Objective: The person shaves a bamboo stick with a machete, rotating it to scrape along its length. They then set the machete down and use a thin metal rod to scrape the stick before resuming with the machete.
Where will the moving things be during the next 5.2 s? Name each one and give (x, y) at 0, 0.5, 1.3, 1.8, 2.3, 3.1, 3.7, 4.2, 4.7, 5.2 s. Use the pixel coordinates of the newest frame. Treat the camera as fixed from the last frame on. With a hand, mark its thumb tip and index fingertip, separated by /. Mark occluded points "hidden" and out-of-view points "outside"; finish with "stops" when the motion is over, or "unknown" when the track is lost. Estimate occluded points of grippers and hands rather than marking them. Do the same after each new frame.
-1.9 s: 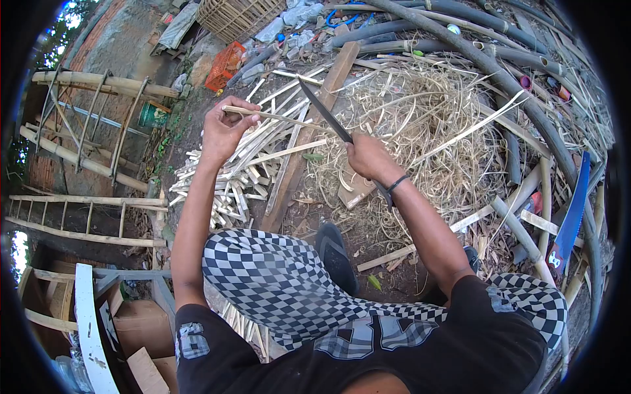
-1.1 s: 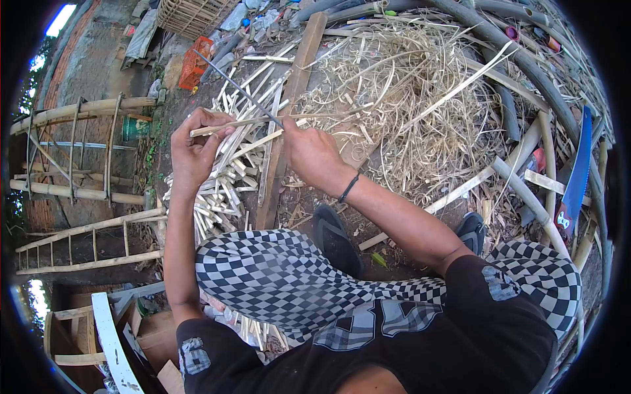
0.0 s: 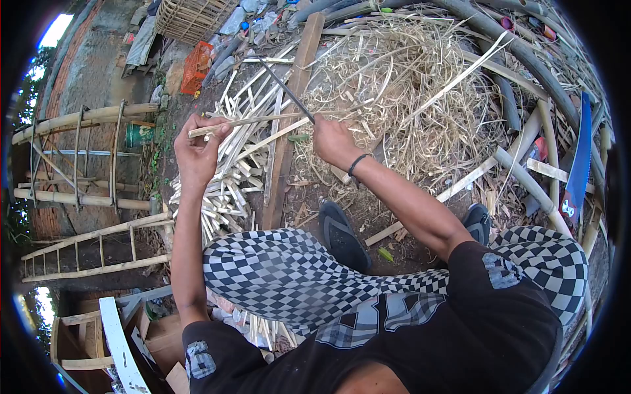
thin bamboo stick: (268, 118) (261, 117) (264, 119) (264, 112) (258, 115) (263, 113) (243, 113) (266, 117) (267, 107) (263, 113)
steel machete: (295, 100) (287, 111) (347, 116) (269, 110) (271, 110) (344, 116) (275, 107) (271, 114) (261, 105) (282, 107)
left hand: (225, 123)/(218, 125) (211, 123)/(207, 126) (218, 130)/(213, 129) (215, 119)/(210, 120) (209, 121)/(204, 125) (212, 117)/(207, 120) (210, 113)/(205, 107) (217, 118)/(211, 118) (212, 103)/(205, 106) (209, 110)/(204, 113)
right hand: (316, 133)/(312, 122) (317, 136)/(315, 127) (354, 132)/(354, 126) (298, 131)/(299, 126) (308, 135)/(304, 125) (355, 138)/(356, 133) (303, 129)/(308, 124) (301, 147)/(297, 133) (302, 139)/(300, 127) (305, 130)/(303, 123)

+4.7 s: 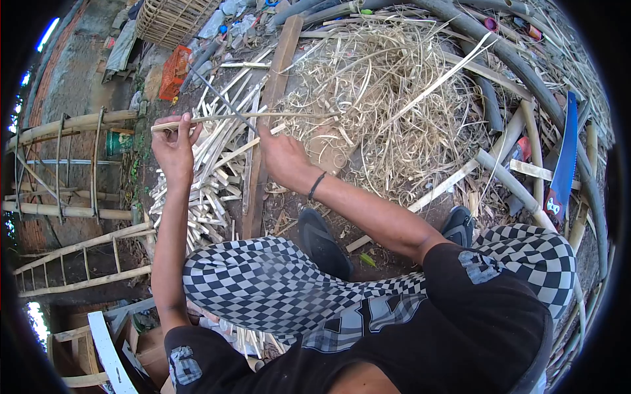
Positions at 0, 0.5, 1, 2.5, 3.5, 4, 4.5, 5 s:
steel machete: (237, 113) (257, 114) (313, 115) (267, 113) (262, 113) (278, 115) (321, 120) (229, 118)
left hand: (187, 113)/(180, 116) (184, 120)/(179, 124) (183, 118)/(177, 121) (182, 109)/(178, 113) (184, 103)/(183, 107) (185, 106)/(179, 114) (185, 107)/(183, 105) (189, 113)/(195, 119)
right hand: (278, 147)/(276, 134) (281, 137)/(279, 130) (318, 135)/(316, 131) (288, 135)/(287, 129) (288, 141)/(286, 128) (305, 139)/(301, 129) (336, 144)/(336, 139) (278, 154)/(274, 141)

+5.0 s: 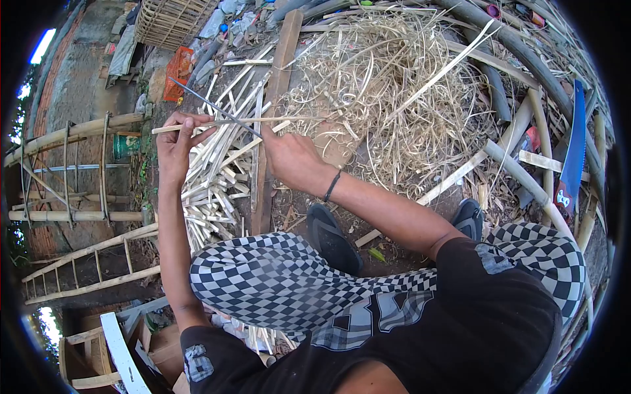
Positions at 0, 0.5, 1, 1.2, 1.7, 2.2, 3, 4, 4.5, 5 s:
steel machete: (232, 117) (249, 119) (272, 120) (322, 118) (306, 121) (289, 117) (290, 120) (331, 120) (256, 110) (301, 107)
left hand: (190, 114)/(197, 120) (190, 125)/(197, 134) (188, 124)/(194, 133) (196, 123)/(200, 132) (192, 120)/(197, 130) (193, 118)/(201, 123) (191, 129)/(197, 136) (189, 124)/(197, 131) (180, 112)/(190, 118) (187, 118)/(197, 125)
right hand: (282, 151)/(278, 138) (297, 147)/(291, 134) (310, 143)/(307, 133) (339, 136)/(338, 131) (329, 140)/(328, 135) (312, 142)/(312, 127) (312, 142)/(308, 131) (347, 139)/(348, 135) (284, 142)/(280, 129) (316, 131)/(314, 124)

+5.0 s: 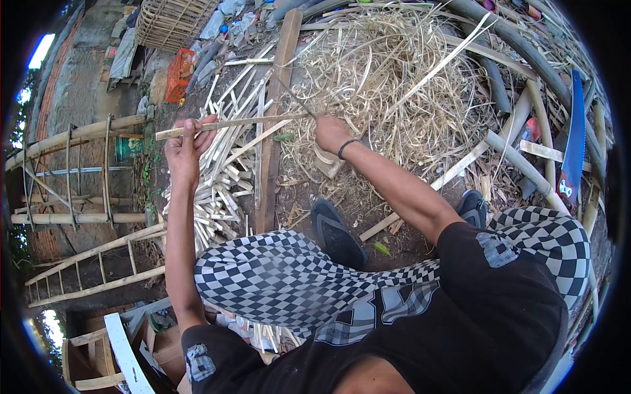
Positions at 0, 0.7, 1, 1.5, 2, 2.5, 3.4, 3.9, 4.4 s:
thin bamboo stick: (238, 122) (239, 123) (238, 128) (234, 123) (225, 124) (222, 120) (124, 76) (153, 43) (218, 4)
steel machete: (301, 103) (241, 120) (258, 121) (280, 116) (299, 120) (331, 126) outside outside outside
left hand: (187, 116)/(198, 123) (180, 120)/(190, 127) (181, 129)/(190, 133) (179, 121)/(188, 126) (180, 117)/(189, 123) (188, 110)/(185, 105) (117, 124)/(121, 116) (148, 119)/(162, 137) (209, 74)/(182, 55)
right hand: (317, 127)/(315, 119) (280, 142)/(276, 133) (282, 138)/(278, 129) (304, 134)/(302, 128) (320, 137)/(319, 129) (353, 146)/(358, 144) outside unknown

